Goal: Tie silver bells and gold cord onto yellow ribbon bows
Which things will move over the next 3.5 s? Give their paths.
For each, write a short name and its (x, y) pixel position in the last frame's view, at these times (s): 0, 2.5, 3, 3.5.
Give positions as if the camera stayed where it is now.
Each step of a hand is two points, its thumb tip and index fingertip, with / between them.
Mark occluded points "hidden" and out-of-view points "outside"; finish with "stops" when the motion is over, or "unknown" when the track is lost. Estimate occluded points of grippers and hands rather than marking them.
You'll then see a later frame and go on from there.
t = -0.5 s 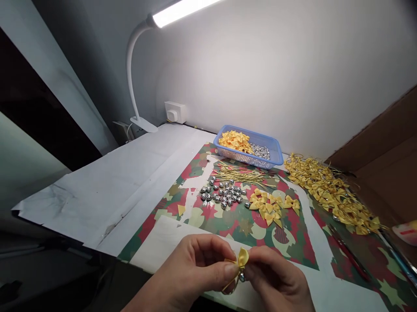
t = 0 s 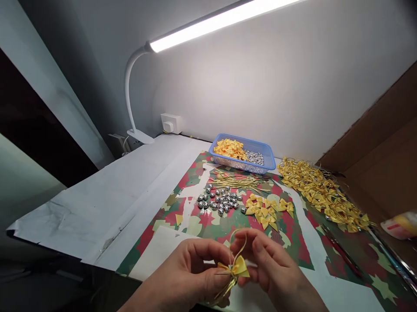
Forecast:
yellow ribbon bow with silver bell and gold cord: (235, 271) (224, 235) (230, 251) (233, 246)
left hand: (236, 272)/(233, 267) (226, 237)/(216, 245) (232, 248)/(230, 250) (231, 252)/(234, 255)

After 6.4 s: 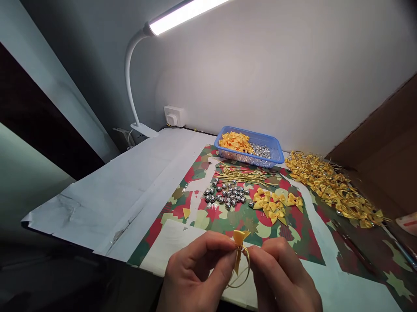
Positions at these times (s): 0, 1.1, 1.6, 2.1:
left hand: (243, 251)/(240, 251) (244, 258)/(240, 260) unknown
right hand: (256, 258)/(245, 258) (249, 253)/(240, 259) (247, 252)/(236, 256) (246, 253)/(233, 260)

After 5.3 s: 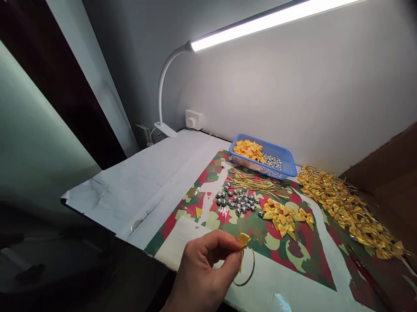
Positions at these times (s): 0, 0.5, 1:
yellow ribbon bow with silver bell and gold cord: (243, 245) (254, 277) (256, 265)
left hand: (244, 251)/(243, 257) (246, 278)/(255, 253) (252, 272)/(258, 253)

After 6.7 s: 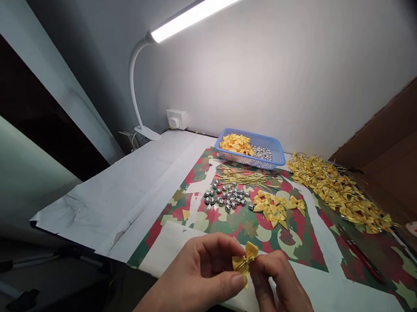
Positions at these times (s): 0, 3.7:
yellow ribbon bow with silver bell and gold cord: (246, 261) (242, 248)
left hand: (252, 279)/(246, 258) (242, 250)/(243, 254)

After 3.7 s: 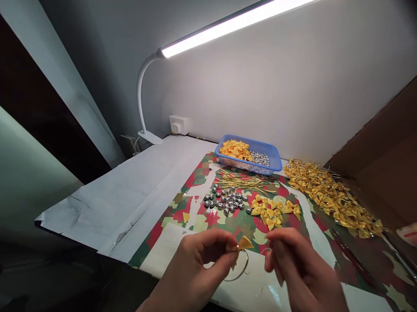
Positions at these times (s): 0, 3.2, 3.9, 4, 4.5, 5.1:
yellow ribbon bow with silver bell and gold cord: (240, 247) (239, 261) (241, 265) (241, 265) (240, 262) (243, 260)
left hand: (240, 249)/(241, 253) (242, 253)/(238, 274) (237, 249)/(232, 270) (237, 248)/(232, 270) (238, 243)/(234, 265) (247, 255)/(241, 273)
right hand: (276, 246)/(264, 243) (264, 258)/(253, 250) (254, 262)/(249, 274) (253, 259)/(249, 274) (252, 261)/(249, 274) (251, 259)/(240, 249)

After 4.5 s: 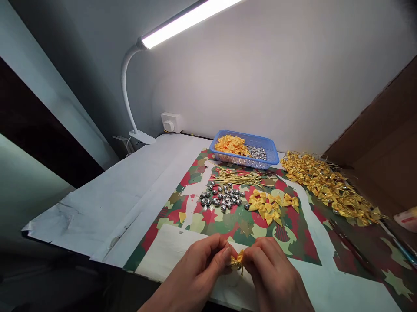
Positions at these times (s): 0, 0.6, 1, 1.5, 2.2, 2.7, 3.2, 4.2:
yellow ribbon bow with silver bell and gold cord: (238, 261) (240, 259) (238, 255) (240, 252) (239, 251) (238, 247) (238, 255) (242, 251)
left hand: (235, 242)/(232, 264) (244, 254)/(239, 273) (236, 248)/(235, 265) (239, 250)/(245, 267) (234, 241)/(237, 257) (231, 244)/(234, 258) (233, 247)/(237, 258) (232, 265)/(245, 271)
right hand: (250, 259)/(247, 272) (249, 257)/(237, 248) (252, 255)/(242, 251) (248, 253)/(241, 255) (265, 240)/(260, 254) (257, 239)/(250, 245) (260, 240)/(249, 243) (244, 238)/(244, 254)

